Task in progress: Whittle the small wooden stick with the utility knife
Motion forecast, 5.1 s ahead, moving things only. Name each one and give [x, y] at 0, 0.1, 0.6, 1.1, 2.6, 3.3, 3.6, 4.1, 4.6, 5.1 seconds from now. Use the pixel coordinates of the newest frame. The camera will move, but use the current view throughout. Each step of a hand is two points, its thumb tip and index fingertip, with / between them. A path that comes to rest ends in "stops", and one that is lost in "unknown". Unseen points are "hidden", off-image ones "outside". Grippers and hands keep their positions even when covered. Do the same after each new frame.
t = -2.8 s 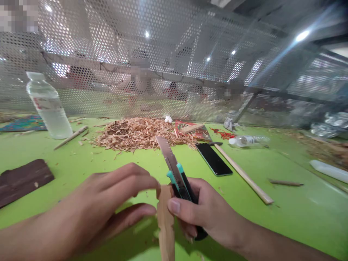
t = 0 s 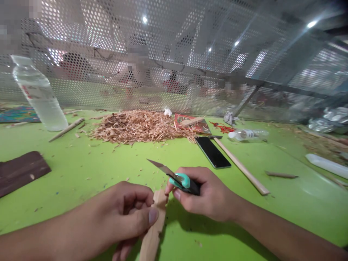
black and teal utility knife: [179, 181] [179, 183] [181, 196] [176, 205] [182, 169] [177, 171] [167, 192] stops
small carved wooden stick: [152, 233] [152, 234] [151, 236] [153, 233] [159, 218] [142, 205] [135, 199] [135, 199] stops
left hand: [170, 214]/[154, 235] [171, 218]/[157, 234] [171, 227]/[156, 239] [175, 211]/[157, 229] [177, 225]/[173, 223] [171, 203]/[152, 227] [169, 202]/[140, 229] [167, 200]/[137, 229] [169, 196]/[155, 207] [166, 196]/[151, 213]
right hand: [174, 199]/[166, 198] [175, 202]/[169, 203] [178, 217]/[166, 214] [178, 229]/[168, 224] [163, 180]/[164, 180] [171, 179]/[176, 189] [160, 205]/[177, 211] [160, 204]/[179, 210] [162, 198]/[177, 209] [161, 197]/[177, 208]

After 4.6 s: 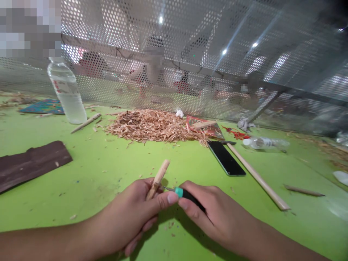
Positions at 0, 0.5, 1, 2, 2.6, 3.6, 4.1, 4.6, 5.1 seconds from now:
black and teal utility knife: [181, 193] [181, 191] [181, 191] [180, 200] [182, 200] [180, 202] [178, 198] stops
left hand: [184, 197]/[167, 206] [180, 197]/[163, 212] [180, 198]/[157, 218] [184, 202]/[162, 223] [183, 204]/[168, 223] [186, 211]/[171, 214] [184, 208]/[167, 216] [187, 210]/[167, 214] [188, 210]/[168, 208]
right hand: [175, 198]/[189, 211] [174, 197]/[189, 210] [175, 197]/[189, 210] [172, 209]/[191, 229] [176, 205]/[194, 227] [172, 218]/[187, 221] [170, 213]/[192, 216] [173, 214]/[193, 213] [172, 218]/[194, 219]

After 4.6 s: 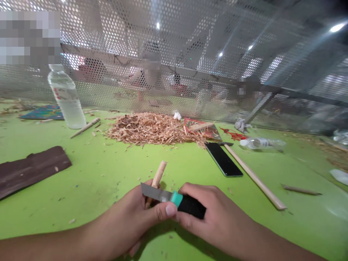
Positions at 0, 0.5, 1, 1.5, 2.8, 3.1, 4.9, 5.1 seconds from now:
black and teal utility knife: [177, 200] [177, 201] [176, 200] [177, 197] [186, 181] [184, 182] [182, 197] [179, 196]
left hand: [184, 211]/[165, 216] [185, 212]/[166, 210] [178, 196]/[164, 213] [178, 198]/[164, 203] [159, 177]/[159, 198] [159, 173]/[157, 203] [173, 192]/[167, 211] [171, 189]/[164, 209]
right hand: [171, 216]/[190, 215] [169, 220]/[192, 221] [168, 211]/[189, 215] [174, 206]/[189, 209] [180, 182]/[183, 202] [173, 191]/[190, 204] [173, 201]/[193, 221] [172, 199]/[192, 227]

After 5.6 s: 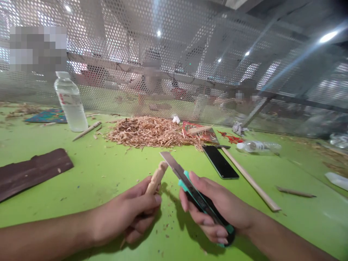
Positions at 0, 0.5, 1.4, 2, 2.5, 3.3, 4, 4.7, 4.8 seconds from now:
black and teal utility knife: [194, 192] [189, 182] [177, 203] [176, 202] [177, 205] [178, 202] [178, 200] [182, 195] [181, 198]
small carved wooden stick: [149, 194] [151, 191] [148, 199] [149, 201] [149, 201] [148, 201] [151, 200] stops
left hand: [169, 195]/[161, 201] [166, 188]/[158, 200] [179, 206]/[163, 216] [177, 196]/[162, 211] [179, 208]/[161, 219] [175, 198]/[159, 213] [181, 199]/[173, 201] [179, 204]/[176, 191] [178, 204]/[175, 195]
right hand: [181, 174]/[183, 212] [181, 176]/[186, 199] [166, 219]/[189, 219] [167, 210]/[184, 217] [166, 218]/[188, 223] [165, 218]/[186, 223] [166, 207]/[183, 226] [167, 207]/[192, 217] [165, 215]/[192, 219]

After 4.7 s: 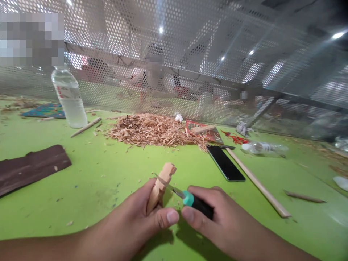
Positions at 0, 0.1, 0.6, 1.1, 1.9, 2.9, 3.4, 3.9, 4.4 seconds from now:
black and teal utility knife: [188, 199] [187, 202] [183, 206] [183, 212] [179, 206] [183, 209] [184, 208] [193, 223] [185, 208]
small carved wooden stick: [152, 203] [152, 202] [152, 204] [155, 210] [154, 206] [152, 207] [155, 206] stops
left hand: [187, 211]/[181, 194] [186, 212]/[180, 198] [189, 209]/[185, 202] [190, 217]/[188, 205] [185, 205]/[171, 219] [189, 216]/[177, 211] [189, 218]/[176, 215] [194, 225]/[192, 185] [194, 227]/[191, 202]
right hand: [172, 213]/[198, 223] [170, 221]/[198, 225] [169, 227]/[194, 229] [168, 233]/[194, 232] [172, 215]/[183, 220] [167, 222]/[192, 231] [168, 222]/[192, 236] [181, 195]/[199, 255] [169, 229]/[196, 236]

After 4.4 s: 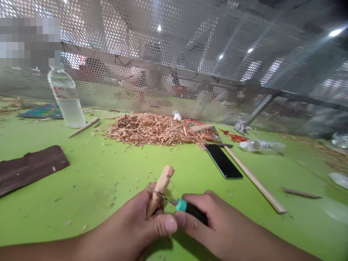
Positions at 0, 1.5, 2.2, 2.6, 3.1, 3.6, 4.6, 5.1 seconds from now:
black and teal utility knife: [182, 206] [182, 187] [180, 199] [181, 199] [181, 199] [178, 201] [179, 203] [179, 205]
left hand: [189, 223]/[188, 200] [182, 207]/[165, 217] [181, 207]/[157, 227] [181, 206]/[158, 226] [181, 203]/[157, 226] [183, 200]/[170, 223] [190, 215]/[170, 218] unknown
right hand: [167, 227]/[193, 233] [175, 197]/[187, 200] [172, 209]/[194, 222] [174, 208]/[194, 224] [173, 208]/[195, 225] [171, 206]/[194, 233] [167, 214]/[191, 229] [167, 217]/[192, 229]

